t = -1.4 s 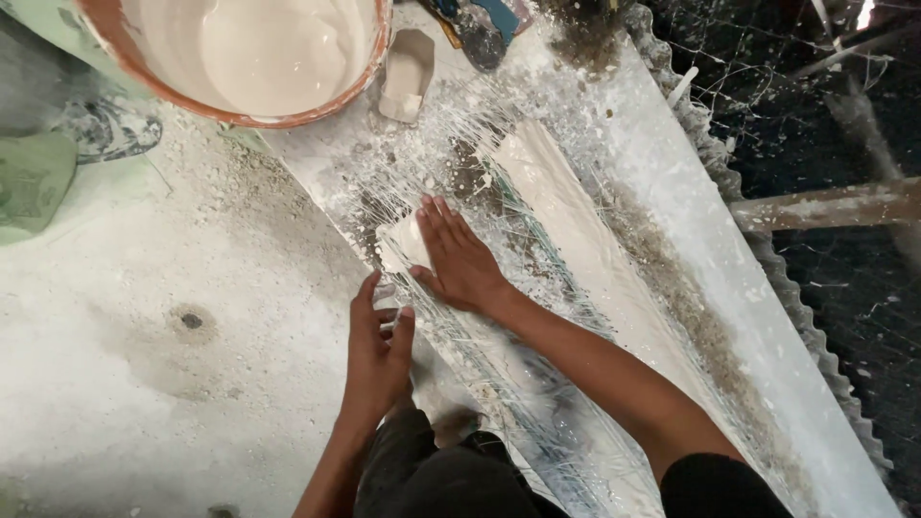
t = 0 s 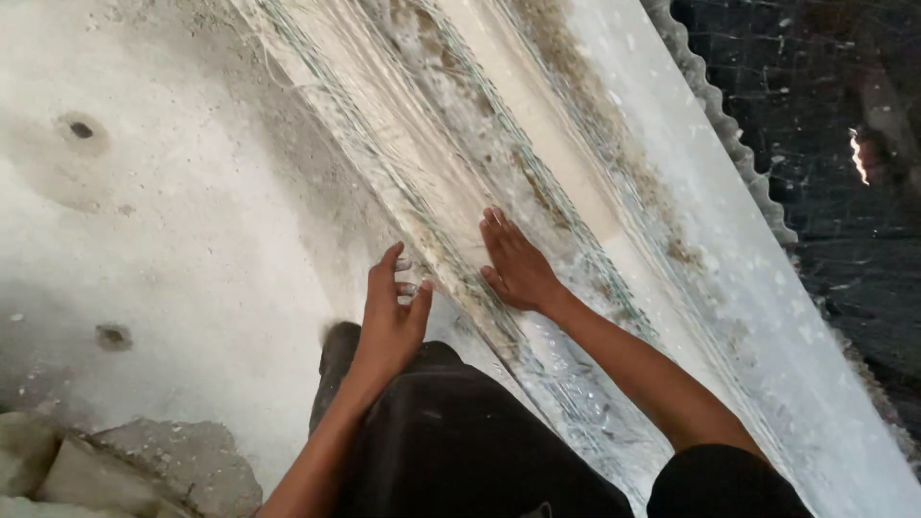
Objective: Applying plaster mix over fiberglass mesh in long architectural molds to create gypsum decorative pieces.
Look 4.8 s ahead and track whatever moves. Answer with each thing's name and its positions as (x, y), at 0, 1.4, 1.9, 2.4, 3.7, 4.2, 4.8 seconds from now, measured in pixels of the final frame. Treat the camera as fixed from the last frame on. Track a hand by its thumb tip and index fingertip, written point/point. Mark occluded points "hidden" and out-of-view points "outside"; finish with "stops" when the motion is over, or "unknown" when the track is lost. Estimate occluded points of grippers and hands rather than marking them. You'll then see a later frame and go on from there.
left hand: (427, 283)/(399, 246) outside outside outside outside outside/(507, 491) (362, 279)/(337, 247)
right hand: (484, 269)/(482, 224) outside outside outside (630, 484)/(651, 465) (537, 353)/(553, 320) (391, 157)/(394, 106)

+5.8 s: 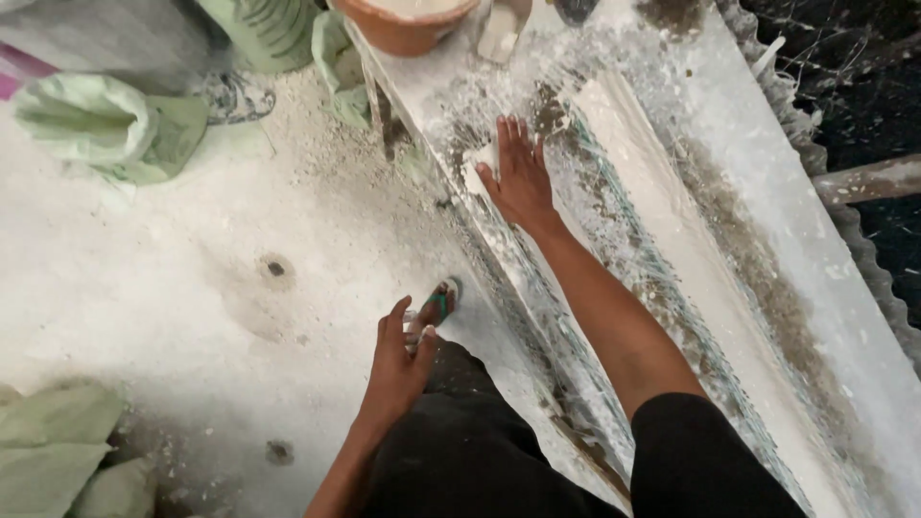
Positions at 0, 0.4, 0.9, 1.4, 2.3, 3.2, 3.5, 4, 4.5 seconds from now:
left hand: (429, 331)/(408, 300) (445, 246)/(427, 212) (454, 171)/(445, 138) (482, 154)/(514, 142) (489, 129)/(508, 148) (532, 201)/(536, 208) (533, 223)/(550, 239) (603, 350)/(616, 361) (683, 468)/(691, 473)
right hand: (480, 166)/(501, 119) (504, 112)/(505, 82) (577, 120)/(552, 147) (470, 176)/(509, 164) (511, 210)/(553, 224) (576, 312)/(606, 326) (589, 338)/(618, 359) (626, 403)/(653, 422) outside

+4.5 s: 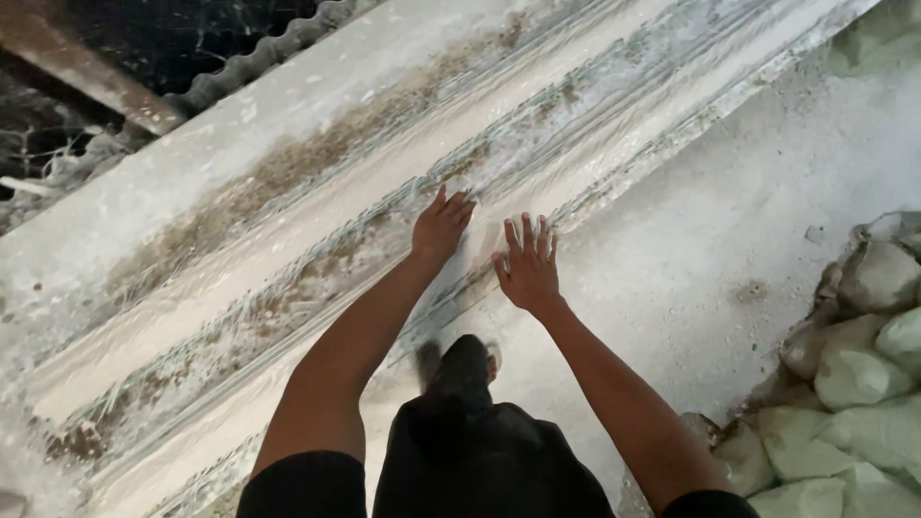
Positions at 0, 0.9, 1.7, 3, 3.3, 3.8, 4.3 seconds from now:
left hand: (461, 227)/(471, 212) (644, 103)/(649, 94) (753, 18)/(754, 10) outside outside outside outside
right hand: (495, 260)/(508, 221) (671, 116)/(678, 87) (824, 10)/outside outside outside outside outside

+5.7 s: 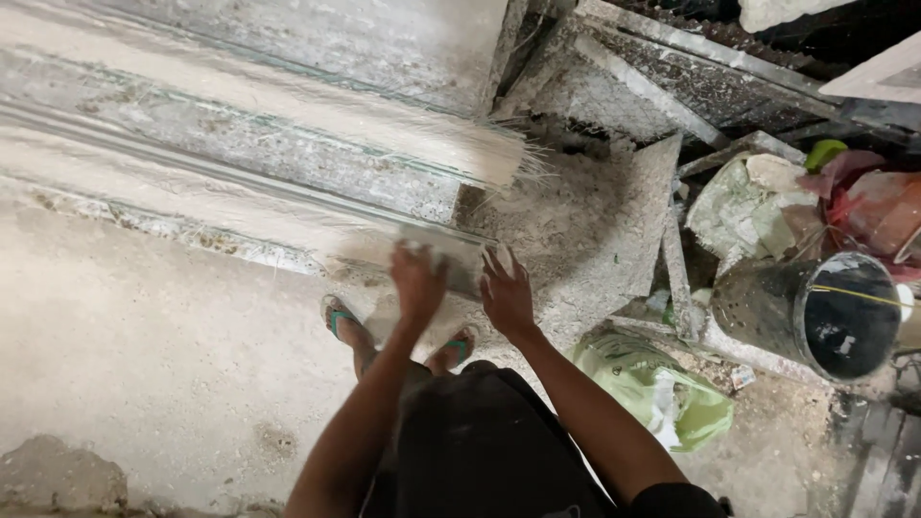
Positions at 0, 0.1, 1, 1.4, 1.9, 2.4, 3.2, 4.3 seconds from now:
left hand: (442, 256)/(431, 251) (411, 251)/(396, 253) (475, 299)/(469, 282) (473, 318)/(480, 304) (428, 309)/(423, 297) (355, 283)/(348, 272) (171, 226)/(173, 216) outside
right hand: (483, 279)/(482, 266) (482, 277)/(483, 264) (485, 275)/(497, 271) (488, 279)/(499, 270) (455, 291)/(443, 257) (350, 257)/(329, 223) (172, 207)/(140, 167) outside

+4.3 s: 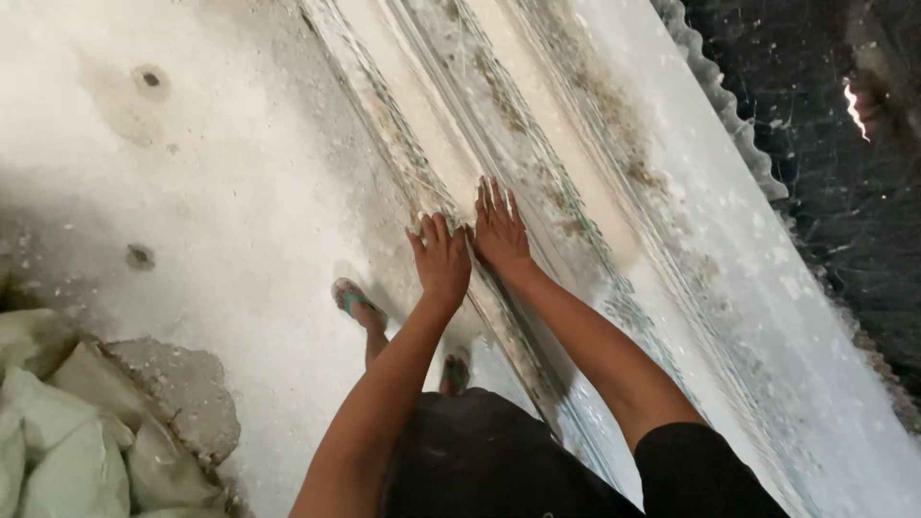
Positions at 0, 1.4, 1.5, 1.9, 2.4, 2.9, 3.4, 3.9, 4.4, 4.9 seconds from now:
left hand: (461, 241)/(457, 234) outside outside outside outside outside outside (398, 153)/(400, 134) (491, 365)/(489, 349) outside
right hand: (469, 227)/(480, 187) outside outside outside outside outside (342, 13)/outside (450, 192)/(490, 176) (558, 382)/(597, 367) outside

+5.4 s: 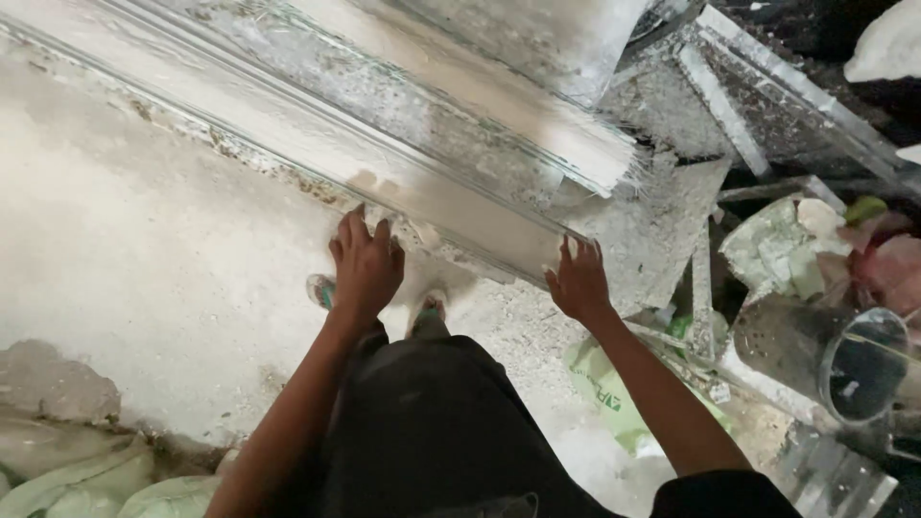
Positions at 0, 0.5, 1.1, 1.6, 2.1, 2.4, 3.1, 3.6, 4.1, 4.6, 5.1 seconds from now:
left hand: (394, 243)/(385, 224) (348, 257)/(334, 240) (156, 187)/(145, 177) outside outside outside outside outside outside outside outside
right hand: (543, 271)/(561, 234) (512, 259)/(509, 224) (264, 132)/(242, 86) outside outside outside outside outside outside outside outside

